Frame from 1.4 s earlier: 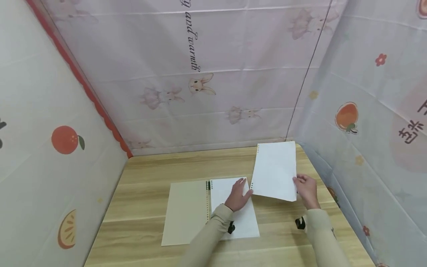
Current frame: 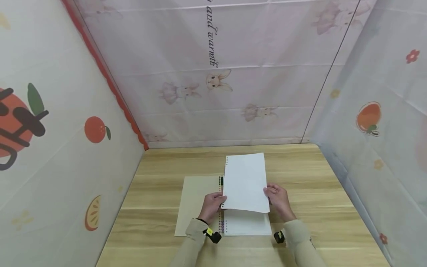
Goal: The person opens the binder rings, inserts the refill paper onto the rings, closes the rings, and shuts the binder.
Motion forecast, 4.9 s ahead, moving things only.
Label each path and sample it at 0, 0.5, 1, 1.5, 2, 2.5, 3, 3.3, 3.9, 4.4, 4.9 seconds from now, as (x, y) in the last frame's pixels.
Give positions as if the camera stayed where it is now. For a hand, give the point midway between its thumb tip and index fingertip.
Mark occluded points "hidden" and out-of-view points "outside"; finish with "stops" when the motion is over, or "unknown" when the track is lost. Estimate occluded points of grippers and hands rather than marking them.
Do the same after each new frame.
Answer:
white punched refill paper: (246, 182) (242, 186) (243, 189) (246, 189) (245, 195) (246, 200) stops
left hand: (223, 195) (220, 197) (221, 202) (210, 198) (204, 205) stops
right hand: (261, 187) (259, 189) (257, 193) (260, 194) (260, 200) (260, 204) stops

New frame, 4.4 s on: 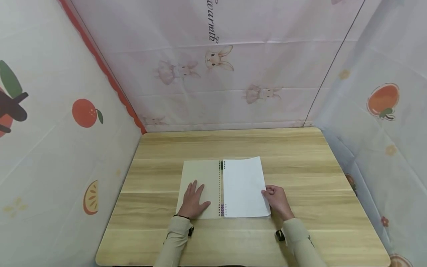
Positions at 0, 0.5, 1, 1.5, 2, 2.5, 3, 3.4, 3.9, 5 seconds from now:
beige ring binder: (222, 188) (222, 188) (222, 188) (222, 188) (222, 188) (222, 188) (222, 188) (228, 195) stops
left hand: (203, 193) (203, 193) (204, 189) (206, 185) (210, 189) (212, 183) (220, 166) stops
right hand: (260, 190) (261, 189) (259, 178) (240, 189) (246, 193) (245, 187) (233, 167) (230, 165) (228, 164) (226, 167)

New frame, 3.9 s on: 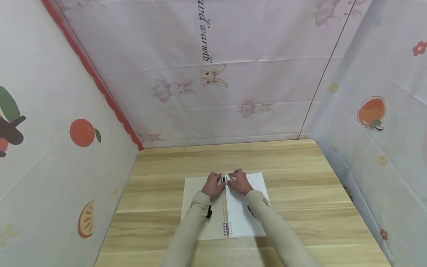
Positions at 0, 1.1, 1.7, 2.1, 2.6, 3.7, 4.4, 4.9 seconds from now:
left hand: (220, 177) (218, 180) (219, 180) (220, 180) (218, 182) (219, 189) stops
right hand: (225, 177) (224, 180) (222, 180) (221, 180) (223, 182) (224, 190) stops

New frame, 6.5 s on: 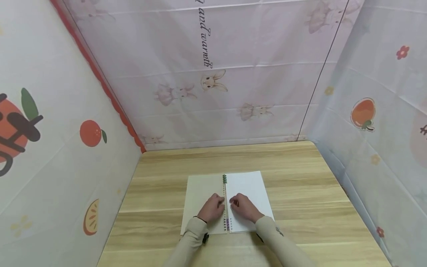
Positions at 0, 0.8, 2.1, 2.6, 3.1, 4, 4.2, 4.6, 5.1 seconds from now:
left hand: (221, 201) (224, 217) stops
right hand: (228, 204) (228, 217) (228, 218) stops

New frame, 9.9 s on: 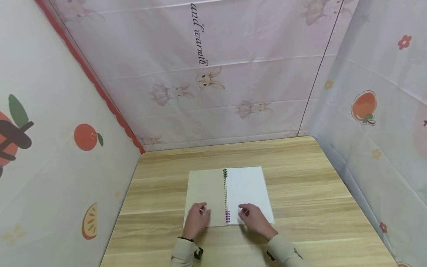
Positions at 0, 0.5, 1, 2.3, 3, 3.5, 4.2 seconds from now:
beige ring binder: (226, 196) (226, 196) (227, 196) (240, 192) (238, 194) stops
left hand: (205, 207) (187, 201) (182, 199) (229, 204) (226, 192) (230, 191) (224, 209)
right hand: (236, 210) (260, 194) (262, 194) (259, 190) (246, 201) (244, 209) (249, 210)

